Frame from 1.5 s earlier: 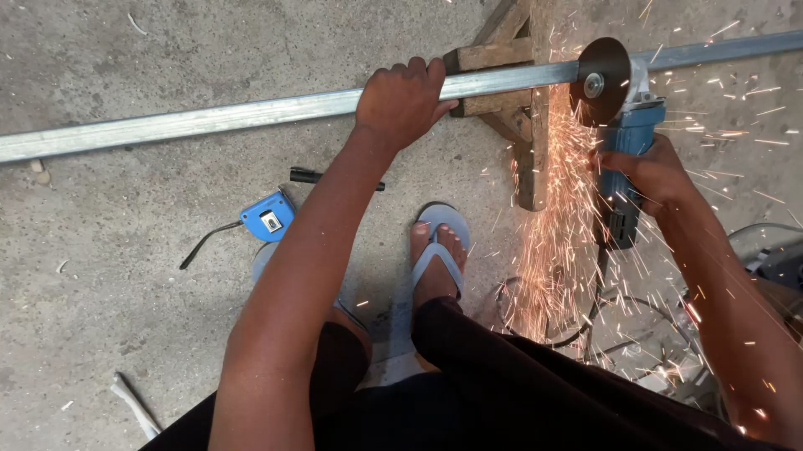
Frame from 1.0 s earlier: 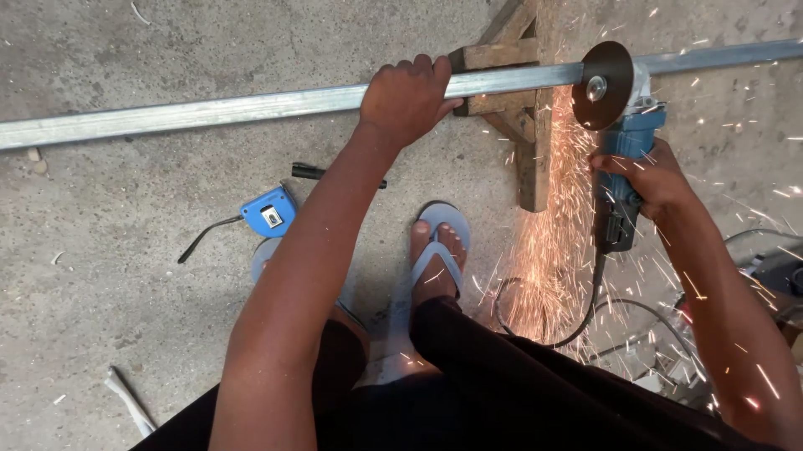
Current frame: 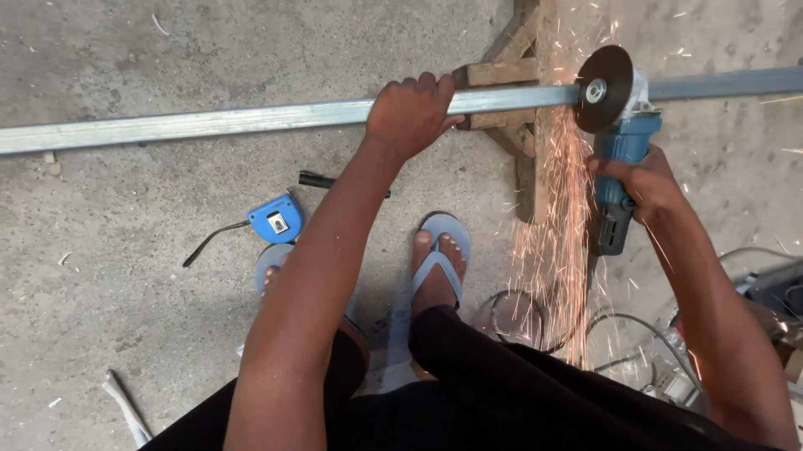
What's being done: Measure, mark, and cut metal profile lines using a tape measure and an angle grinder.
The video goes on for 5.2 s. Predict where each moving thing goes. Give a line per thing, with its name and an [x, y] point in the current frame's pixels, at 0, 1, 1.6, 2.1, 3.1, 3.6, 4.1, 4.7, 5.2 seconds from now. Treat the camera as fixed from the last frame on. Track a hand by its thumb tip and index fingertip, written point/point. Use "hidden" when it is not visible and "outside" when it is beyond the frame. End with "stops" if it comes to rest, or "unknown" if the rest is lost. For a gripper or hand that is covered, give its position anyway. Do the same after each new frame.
blue angle grinder: [621, 148] [611, 166] [604, 168] [597, 174] [602, 173] [623, 185] [671, 237] [669, 242] [665, 245]
long silver metal profile: [295, 118] [301, 116] [298, 120] [293, 116] [302, 117] [298, 117] [332, 95] [374, 64] [376, 74]
short silver metal profile piece: [721, 84] [709, 88] [716, 87] [707, 93] [718, 90] [724, 95] [719, 74] [649, 57] [670, 81]
left hand: [460, 120]/[433, 92] [459, 117]/[432, 92] [456, 121]/[429, 91] [457, 120]/[429, 93] [457, 122]/[430, 95] [456, 123]/[431, 98] [461, 119]/[433, 92] [441, 68]/[403, 56] [451, 81]/[398, 88]
right hand: [595, 166]/[602, 152] [587, 184]/[591, 171] [583, 182]/[588, 171] [576, 191]/[582, 172] [580, 187]/[584, 174] [598, 202]/[602, 182] [644, 253]/[648, 229] [644, 258]/[650, 231] [643, 262]/[646, 236]

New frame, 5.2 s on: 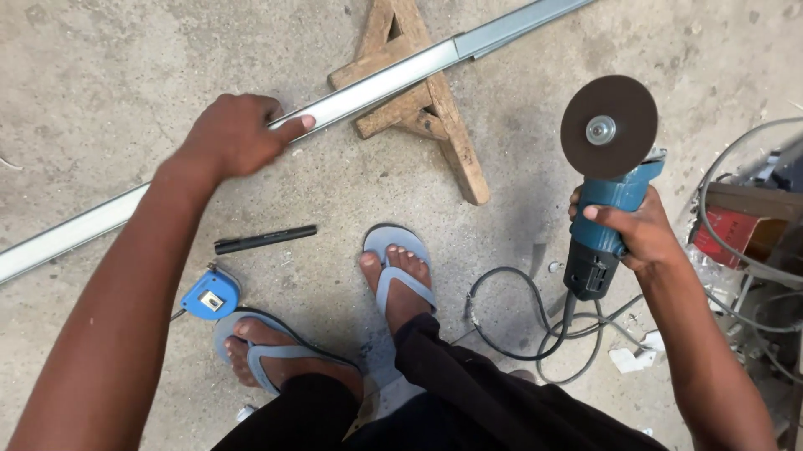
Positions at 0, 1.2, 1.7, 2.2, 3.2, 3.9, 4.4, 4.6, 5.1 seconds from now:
blue angle grinder: [609, 187] [552, 93] [544, 91] [543, 85] [545, 82] [546, 79] [576, 108] [599, 140] [632, 203]
long silver metal profile: [232, 150] [243, 145] [241, 146] [241, 144] [217, 163] [200, 173] [192, 182] [197, 187] [236, 182]
short silver metal profile piece: [533, 16] hidden hidden hidden outside outside outside stops
left hand: [309, 121]/[268, 147] [270, 151]/[246, 142] [277, 152]/[254, 140] [278, 152]/[256, 138] [278, 153]/[261, 141] [284, 153]/[267, 135] [280, 156]/[262, 145] [289, 160]/[269, 135] [562, 282]/[538, 270]
right hand: [590, 215]/[588, 182] [534, 123]/[530, 96] [523, 123]/[525, 92] [522, 122]/[525, 94] [528, 113]/[536, 85] [529, 117]/[529, 89] [556, 139]/[558, 104] [579, 165]/[579, 126] [634, 216]/[604, 182]

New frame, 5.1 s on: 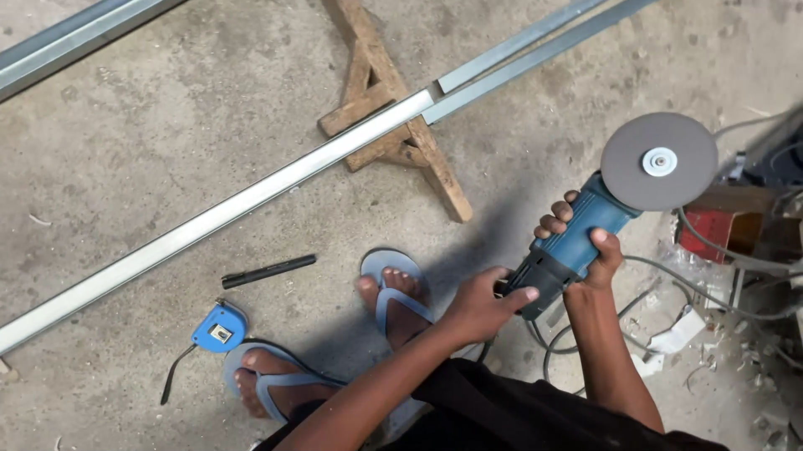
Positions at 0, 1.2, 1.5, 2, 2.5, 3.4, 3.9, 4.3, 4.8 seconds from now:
blue angle grinder: [597, 220] [584, 199] [576, 197] [564, 199] [567, 201] [569, 200] [559, 198] [567, 199] [570, 193]
long silver metal profile: [226, 212] [226, 212] [226, 212] [198, 228] [210, 205] [251, 195] [250, 189] [245, 199] [246, 199]
left hand: [537, 297]/[518, 286] [555, 296]/[527, 254] [450, 264]/[449, 229] [176, 279]/[132, 251] [199, 248]/[140, 245] [305, 183]/[296, 183] outside [71, 318]/[32, 312] [269, 307]/[239, 266]
right hand: [598, 233]/[572, 202] [535, 238]/[569, 215] [541, 236]/[584, 206] [533, 232]/[571, 210] [532, 230]/[574, 215] [536, 226]/[572, 218] [528, 223]/[567, 213] [534, 223]/[571, 217] [538, 220]/[572, 213]

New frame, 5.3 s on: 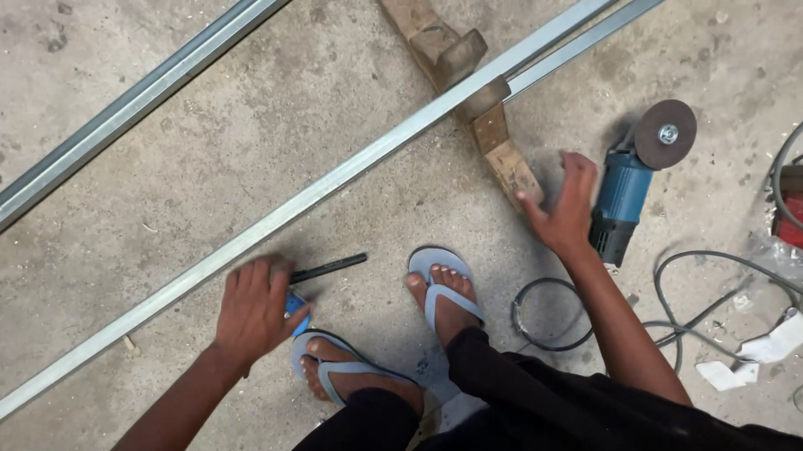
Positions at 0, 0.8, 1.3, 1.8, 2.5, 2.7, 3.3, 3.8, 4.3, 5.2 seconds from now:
long silver metal profile: [314, 197] [323, 198] [326, 195] [335, 188] [495, 146] [495, 146] [495, 146] [427, 136] [548, 171] [457, 158]
wooden support stand: [469, 90] [450, 80] [454, 89] [453, 96] [475, 87] stops
blue tape measure: [296, 313] [296, 313] [296, 313] [296, 313] [392, 313] [410, 314] [410, 327] [461, 278] [485, 267] [496, 261]
left hand: [311, 306]/[290, 258] [279, 243]/[250, 241] [290, 238]/[266, 229] [277, 268]/[256, 240] [396, 336]/[386, 275] [409, 337]/[412, 283] [408, 289]/[394, 273] [252, 259]/[240, 235] [305, 236]/[275, 197] [298, 256]/[281, 242]
right hand: [517, 191]/[560, 151] [496, 190]/[509, 158] [496, 187]/[508, 160] [499, 197]/[524, 164] [397, 323]/[395, 280] [423, 324]/[428, 294] [428, 363]/[407, 301] [451, 305]/[446, 258] [469, 284]/[473, 246] [478, 280]/[486, 242]

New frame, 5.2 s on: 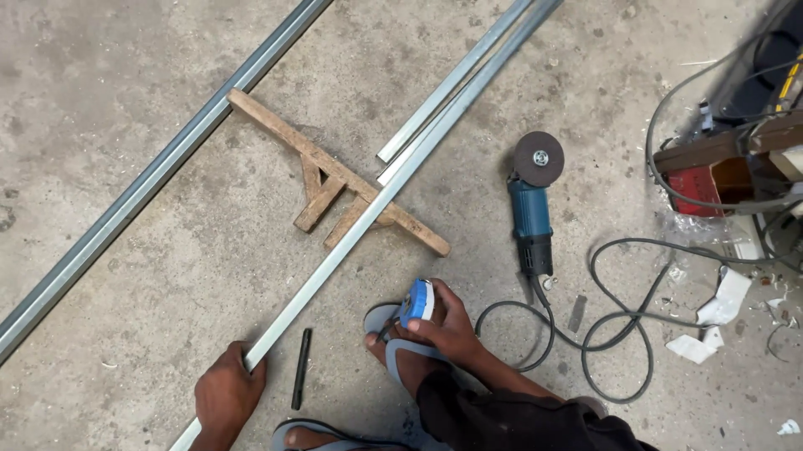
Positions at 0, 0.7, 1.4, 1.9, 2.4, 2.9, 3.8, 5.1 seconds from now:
long silver metal profile: [355, 233] [352, 243] [365, 218] [363, 214] [368, 213] [421, 172] stops
wooden support stand: [339, 182] [329, 183] [325, 189] [319, 189] [333, 175] [343, 191] stops
blue tape measure: [418, 303] [426, 235] [407, 238] [407, 234] [410, 240] [376, 316] [357, 357] [392, 331]
left hand: [262, 360]/[244, 352] [292, 348]/[269, 347] [277, 358]/[253, 354] [272, 355]/[249, 347] [278, 346]/[256, 334] [387, 343]/[368, 295] [364, 374]/[364, 321] [409, 336]/[403, 287]
right hand: [412, 324]/[413, 289] [409, 252]/[429, 212] [397, 251]/[407, 213] [394, 250]/[409, 214] [393, 255]/[416, 216] [377, 334]/[375, 300] [530, 166]/[524, 168] [416, 277]/[407, 293]

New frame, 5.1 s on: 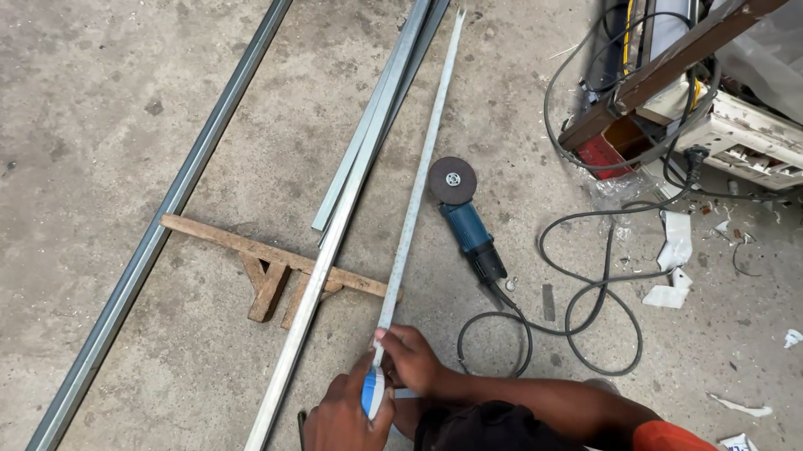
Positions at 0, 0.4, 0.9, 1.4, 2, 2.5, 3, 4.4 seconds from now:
blue tape measure: [373, 392] [352, 408] [325, 429] [325, 410] [326, 403] [313, 397] outside outside
black marker pen: [302, 427] [302, 427] [302, 427] [302, 427] [302, 427] [302, 427] [302, 427] [322, 434]
left hand: [386, 393]/[369, 346] [351, 444]/[339, 397] [342, 427]/[330, 380] [340, 408]/[328, 363] [344, 403]/[331, 354] [330, 399]/[313, 354] outside outside
right hand: [380, 332]/[376, 350] [481, 74]/[470, 86] [413, 80]/[409, 90] [414, 81]/[408, 89] [414, 81]/[410, 88] [398, 101]/[397, 100] outside [361, 426]/[343, 415]

